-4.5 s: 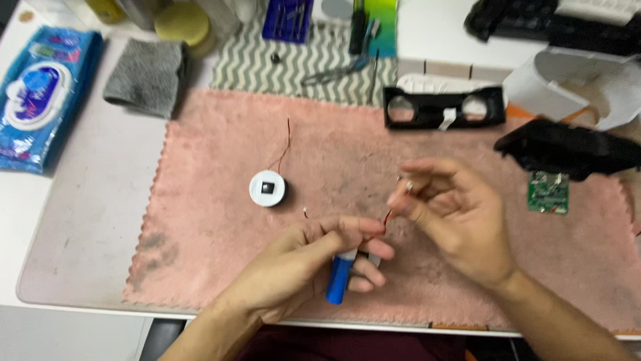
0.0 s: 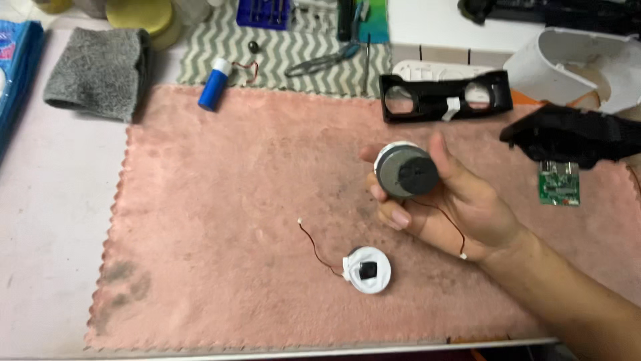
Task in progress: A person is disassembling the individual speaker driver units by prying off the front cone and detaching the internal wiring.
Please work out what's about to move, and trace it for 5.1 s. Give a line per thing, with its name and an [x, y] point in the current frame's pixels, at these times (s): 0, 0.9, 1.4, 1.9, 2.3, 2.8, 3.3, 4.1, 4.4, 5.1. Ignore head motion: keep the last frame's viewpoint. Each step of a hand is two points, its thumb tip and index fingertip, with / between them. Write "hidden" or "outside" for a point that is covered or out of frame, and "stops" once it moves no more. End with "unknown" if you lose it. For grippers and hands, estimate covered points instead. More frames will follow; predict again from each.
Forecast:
round speaker driver with white tape and red wire: [406, 170] [407, 166] [388, 168] [341, 194] [313, 173] [333, 186] [357, 186] [353, 197] stops
right hand: [436, 140]/[364, 165] [438, 142]/[393, 163] [398, 183]/[377, 157] [363, 199]/[340, 167] [371, 199]/[372, 146] [354, 215]/[338, 166] [356, 224]/[351, 177] [344, 226]/[344, 183] [346, 221]/[351, 172] [342, 222]/[348, 171]

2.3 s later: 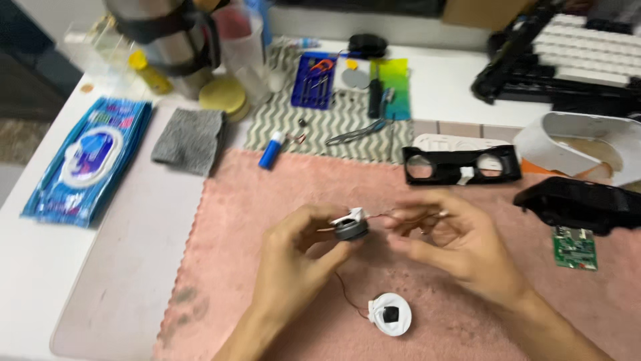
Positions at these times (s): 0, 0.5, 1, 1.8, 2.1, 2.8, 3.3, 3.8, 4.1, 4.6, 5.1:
round speaker driver with white tape and red wire: [351, 225] [366, 236] [385, 237] [382, 246] [381, 244] [378, 246] [392, 238] [386, 242] [379, 247] stops
left hand: [361, 246]/[353, 222] [374, 258]/[356, 237] [373, 251]/[374, 231] [365, 253]/[365, 244] [366, 247]/[360, 245] [356, 244]/[354, 245] [367, 249]/[369, 222] [371, 258]/[372, 248] [369, 250]/[362, 252] [363, 253]/[355, 256] [363, 248]/[361, 246]
right hand: [397, 249]/[398, 206] [383, 261]/[370, 220] [384, 269]/[380, 229] [373, 270]/[374, 234] [375, 267]/[380, 225] [372, 267]/[379, 225] [389, 256]/[389, 209] [384, 256]/[380, 217] [374, 265]/[376, 226] [373, 270]/[381, 232] [379, 263]/[382, 226]

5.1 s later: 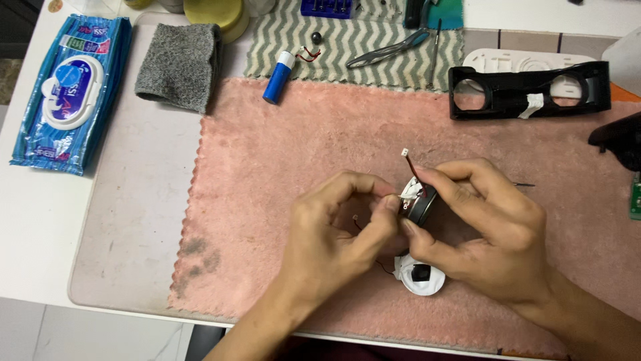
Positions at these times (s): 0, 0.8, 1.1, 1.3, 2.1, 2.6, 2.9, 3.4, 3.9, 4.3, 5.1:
left hand: [393, 205]/[391, 202] [399, 226]/[405, 215] [397, 211]/[391, 213] [397, 212]/[393, 205] [405, 216]/[404, 196] [397, 210]/[402, 201] [395, 203]/[396, 201] [390, 201]/[392, 210] [390, 199]/[399, 201] [389, 200]/[401, 195] [385, 197]/[390, 203]
right hand: [410, 219]/[417, 175] [400, 221]/[415, 175] [406, 220]/[413, 178] [406, 222]/[415, 181] [413, 208]/[426, 168] [415, 208]/[421, 174] [412, 209]/[422, 176] [408, 222]/[424, 184] [404, 228]/[425, 177] [407, 232]/[421, 180] [395, 235]/[423, 176]

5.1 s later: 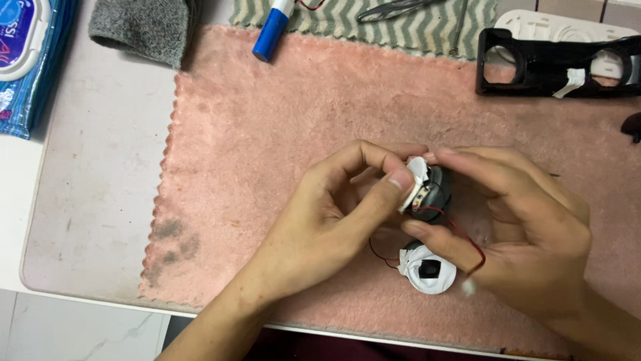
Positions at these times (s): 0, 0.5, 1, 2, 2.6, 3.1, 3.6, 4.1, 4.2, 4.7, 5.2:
round speaker driver with white tape and red wire: [425, 190] [417, 183] [420, 186] [401, 173] [410, 174] [417, 181] stops
left hand: [402, 184]/[407, 191] [402, 182]/[401, 187] [404, 182]/[401, 188] [403, 179]/[400, 182] [396, 172]/[396, 176] [395, 171]/[400, 176] [390, 169]/[410, 170] [412, 199]/[412, 180] [414, 202]/[412, 179] [420, 202]/[423, 165] [420, 208]/[436, 144]
right hand: [405, 226]/[446, 159] [420, 218]/[441, 180] [422, 209]/[443, 170] [425, 196]/[431, 183] [436, 190]/[448, 186] [445, 193]/[457, 192] [448, 198]/[460, 198] [446, 206]/[459, 204] [445, 208]/[457, 205] [438, 224]/[447, 217] [436, 231]/[442, 215]

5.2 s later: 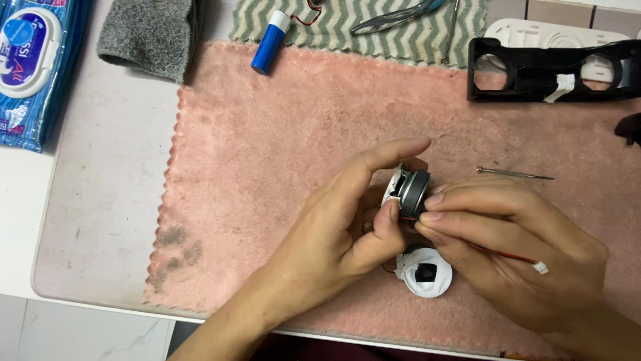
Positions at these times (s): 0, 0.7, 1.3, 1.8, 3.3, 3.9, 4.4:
round speaker driver with white tape and red wire: [408, 193] [411, 194] [404, 206] [407, 205] [420, 192] [442, 189] [437, 205]
left hand: [408, 214]/[423, 152] [406, 225]/[402, 148] [394, 237]/[417, 165] [397, 232]/[410, 171] [416, 233]/[420, 169] [424, 233]/[422, 160] [411, 216]/[422, 186]
right hand: [427, 236]/[432, 221] [411, 234]/[416, 170] [410, 231]/[410, 179] [413, 222]/[412, 182] [424, 238]/[432, 166] [445, 228]/[449, 162] [458, 238]/[435, 177]

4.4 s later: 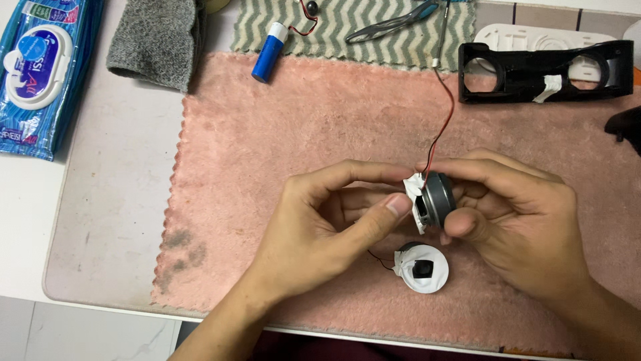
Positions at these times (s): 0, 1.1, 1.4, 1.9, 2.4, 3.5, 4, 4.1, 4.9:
round speaker driver with white tape and red wire: [429, 202] [406, 199] [417, 203] [405, 203] [377, 179] [391, 199] [389, 204] stops
thin silver precision screwdriver: [525, 173] [525, 173] [525, 173] [525, 173] [494, 170] [515, 209] [497, 231] [494, 232] [491, 235]
left hand: [403, 212]/[413, 184] [385, 200]/[390, 187] [394, 201]/[388, 197] [388, 193]/[420, 172] [396, 214]/[393, 147] [405, 237]/[409, 175] [408, 238]/[415, 187] [408, 237]/[414, 186] [406, 231]/[414, 184]
right hand: [450, 233]/[428, 176] [400, 245]/[412, 173] [404, 232]/[425, 175] [406, 245]/[412, 175] [478, 188]/[478, 173] [506, 224]/[489, 209] [479, 243]/[485, 233] [471, 245]/[475, 235] [464, 248]/[465, 236]

